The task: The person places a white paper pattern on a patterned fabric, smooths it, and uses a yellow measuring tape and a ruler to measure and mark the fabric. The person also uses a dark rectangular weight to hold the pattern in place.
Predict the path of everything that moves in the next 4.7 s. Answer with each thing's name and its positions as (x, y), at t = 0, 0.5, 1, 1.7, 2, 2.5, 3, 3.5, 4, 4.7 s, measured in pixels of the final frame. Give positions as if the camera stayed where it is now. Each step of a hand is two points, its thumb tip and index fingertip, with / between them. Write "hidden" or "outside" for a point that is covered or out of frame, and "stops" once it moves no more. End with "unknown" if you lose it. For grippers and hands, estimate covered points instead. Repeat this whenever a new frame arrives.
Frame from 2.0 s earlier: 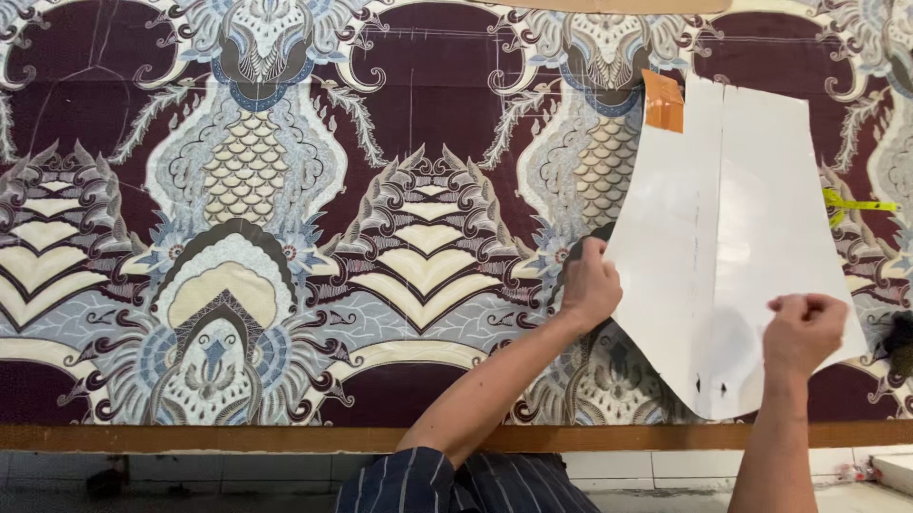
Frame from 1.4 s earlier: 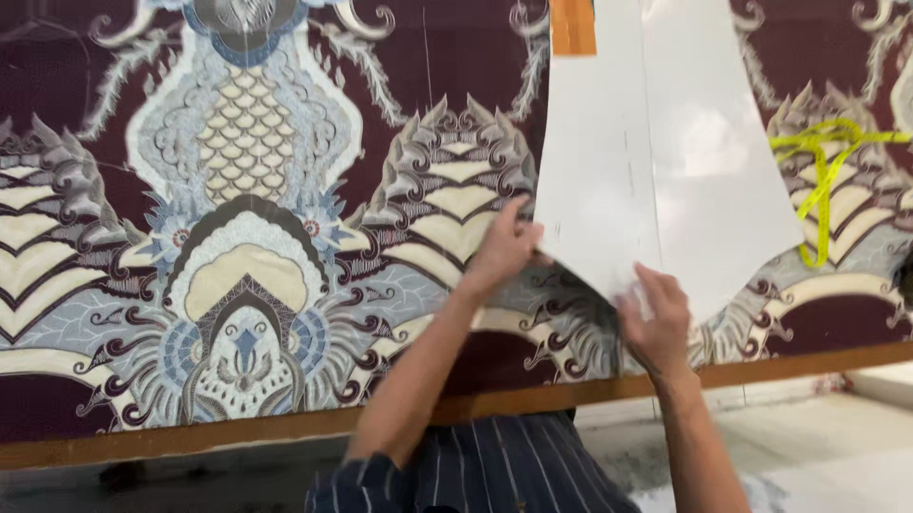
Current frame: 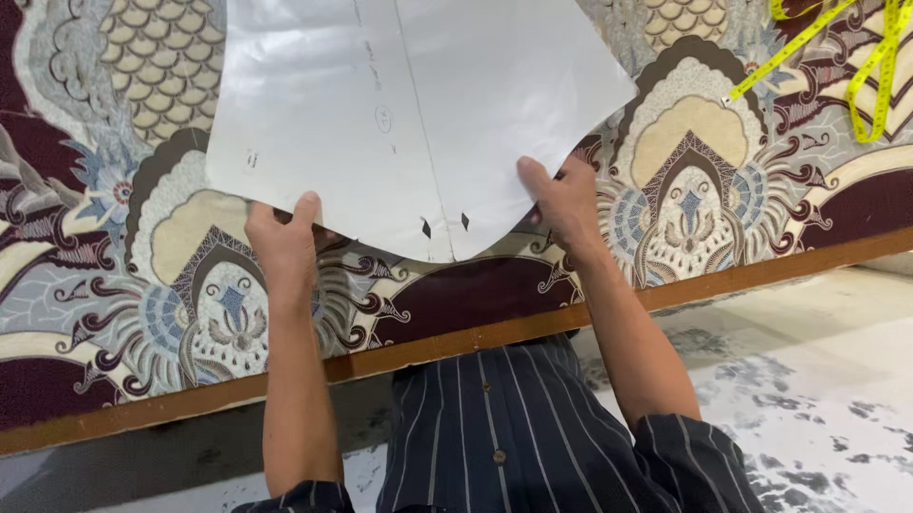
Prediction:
white paper sleeve pattern: (414, 100) (409, 92) (409, 44) (416, 41) (353, 25) (344, 52) (341, 78) (348, 52) (422, 15) outside
left hand: (311, 193)/(298, 183) (313, 209)/(281, 214) (365, 224)/(306, 186) (378, 231)/(310, 189) (384, 233)/(316, 192) (373, 232)/(322, 200) (358, 225)/(322, 197) (362, 226)/(329, 197) (391, 214)/(325, 173) (372, 231)/(313, 186)
right hand: (520, 161)/(526, 179) (521, 171)/(531, 173) (524, 179)/(538, 191) (526, 174)/(540, 190) (417, 228)/(413, 187) (405, 238)/(399, 191) (397, 235)/(399, 188) (399, 225)/(396, 178) (535, 176)/(527, 173) (637, 89)/(642, 68)

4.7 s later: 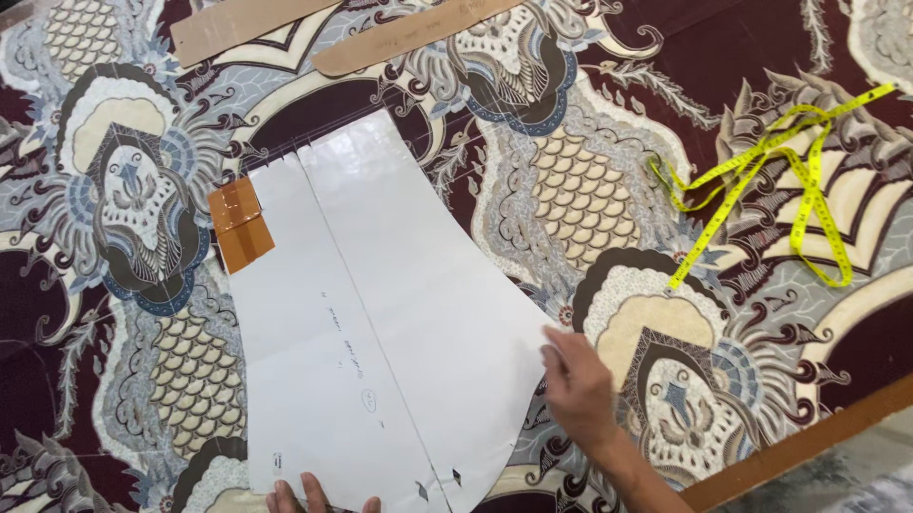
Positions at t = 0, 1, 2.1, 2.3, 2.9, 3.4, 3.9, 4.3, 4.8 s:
white paper sleeve pattern: (368, 321) (375, 335) (298, 395) (305, 375) (392, 344) (387, 332) (389, 300) (392, 327) (392, 371)
left hand: (370, 500)/(310, 474) (355, 499)/(292, 466) outside/(292, 505) outside/(292, 499) (381, 484)/(320, 463) (376, 503)/(310, 485) stops
right hand: (543, 351)/(541, 334) (514, 343)/(538, 326) outside outside/(319, 505) (567, 394)/(568, 364) (540, 343)/(552, 319) (568, 339)/(564, 326) (564, 344)/(572, 343) (555, 338)/(561, 341)

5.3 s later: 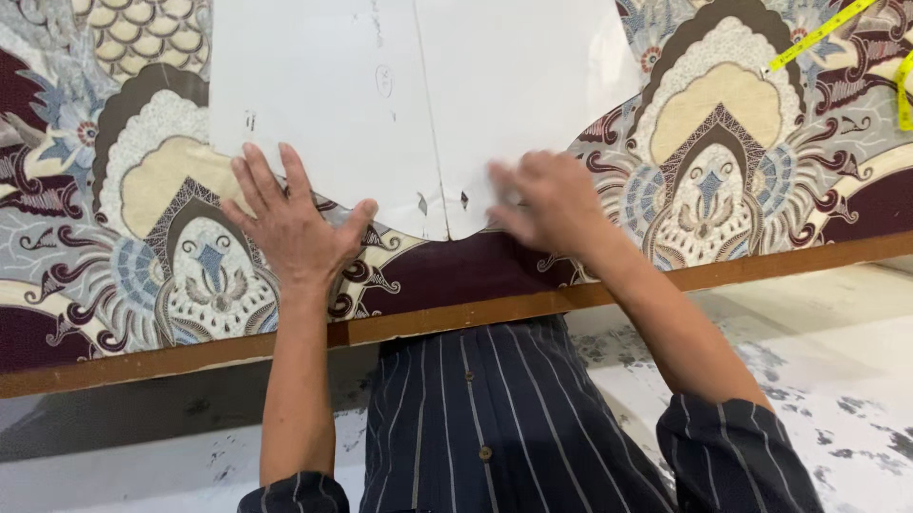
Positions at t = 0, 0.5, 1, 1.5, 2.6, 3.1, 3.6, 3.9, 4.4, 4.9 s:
white paper sleeve pattern: (425, 100) (425, 100) (425, 100) (425, 100) outside outside outside outside outside outside
left hand: (372, 201)/(280, 146) (371, 199)/(286, 143) (370, 198)/(295, 140) (371, 185)/(299, 126) unknown
right hand: (494, 206)/(495, 169) (471, 221)/(466, 186) (478, 193)/(485, 154) (517, 160)/(541, 123) outside outside outside outside outside outside

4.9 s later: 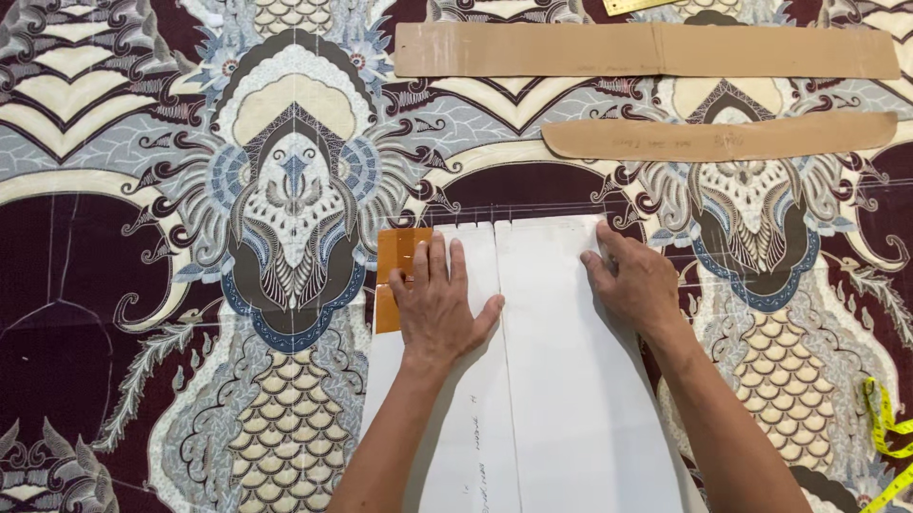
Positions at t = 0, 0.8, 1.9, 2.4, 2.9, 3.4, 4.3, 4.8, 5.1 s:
white paper sleeve pattern: (514, 373) (519, 361) (523, 359) (511, 376) (485, 408) stops
dark cloth wad: outside outside outside outside outside outside outside outside (420, 282)
left hand: (497, 298)/(452, 244) (500, 291)/(471, 234) (501, 292)/(476, 237) (493, 299)/(465, 242) (494, 319)/(465, 263) outside outside (467, 410)/(474, 398) (406, 309)/(362, 272)
right hand: (587, 255)/(602, 225) (594, 252)/(610, 218) (597, 254)/(620, 217) (586, 260)/(604, 221) (622, 302)/(642, 268) outside outside (515, 445)/(490, 421) (453, 265)/(446, 248)

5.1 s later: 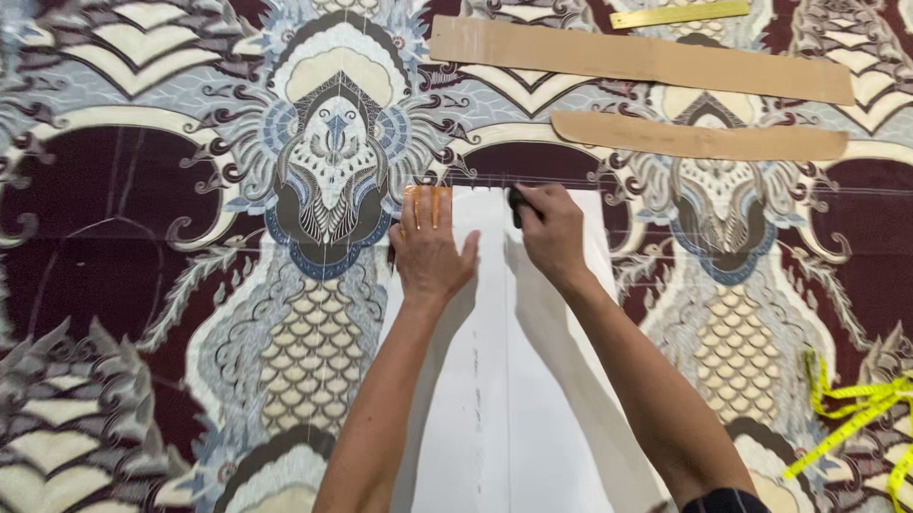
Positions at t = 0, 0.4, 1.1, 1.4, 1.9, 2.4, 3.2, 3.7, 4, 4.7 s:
dark cloth wad: (516, 202) (443, 158) (462, 161) (469, 167) (508, 166) (487, 170) (559, 179) (651, 208) (648, 203) (451, 177)
left hand: (473, 237)/(440, 199) (479, 227)/(440, 182) (478, 227)/(443, 185) (479, 226)/(449, 181) (493, 228)/(457, 180) (492, 228)/(462, 178) (510, 221)/(474, 172) (510, 221)/(478, 171) (510, 220)/(477, 170) (499, 218)/(460, 172)
right hand: (527, 203)/(523, 188) (455, 180)/(448, 171) (465, 176)/(450, 174) (481, 172)/(469, 168) (496, 182)/(491, 176) (495, 180)/(486, 166) (585, 184)/(575, 170) (642, 191)/(639, 189) (650, 190)/(644, 189) (458, 165)/(455, 156)

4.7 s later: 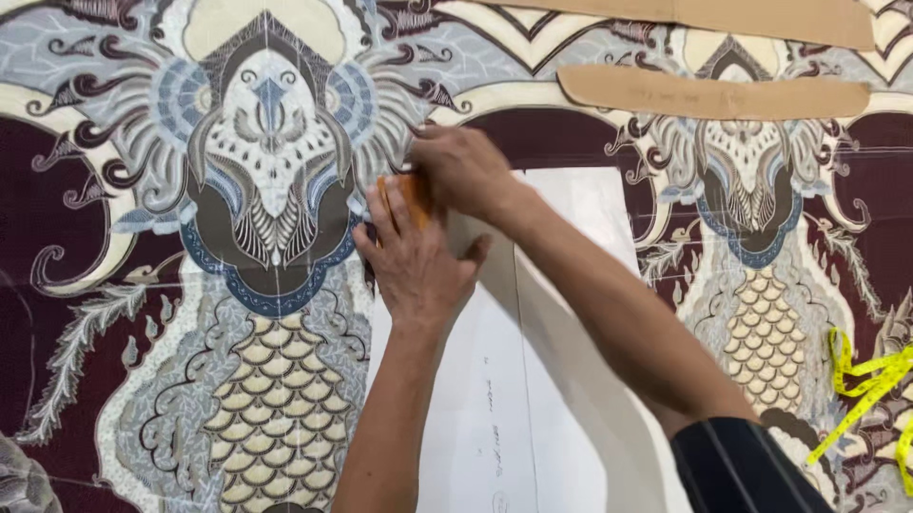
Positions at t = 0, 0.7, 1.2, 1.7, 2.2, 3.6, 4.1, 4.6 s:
white paper sleeve pattern: (525, 356) (525, 356) (514, 414) (521, 439) (469, 443) (449, 450) (411, 473) (445, 438)
dark cloth wad: (419, 180) (761, 254) (796, 318) stops
left hand: (490, 243)/(435, 188) (478, 245)/(435, 192) (471, 351)/(447, 324) outside outside outside outside outside
right hand: (430, 175)/(426, 164) (816, 247)/(815, 236) (670, 498)/(689, 474) (668, 507)/(684, 486) outside outside outside outside

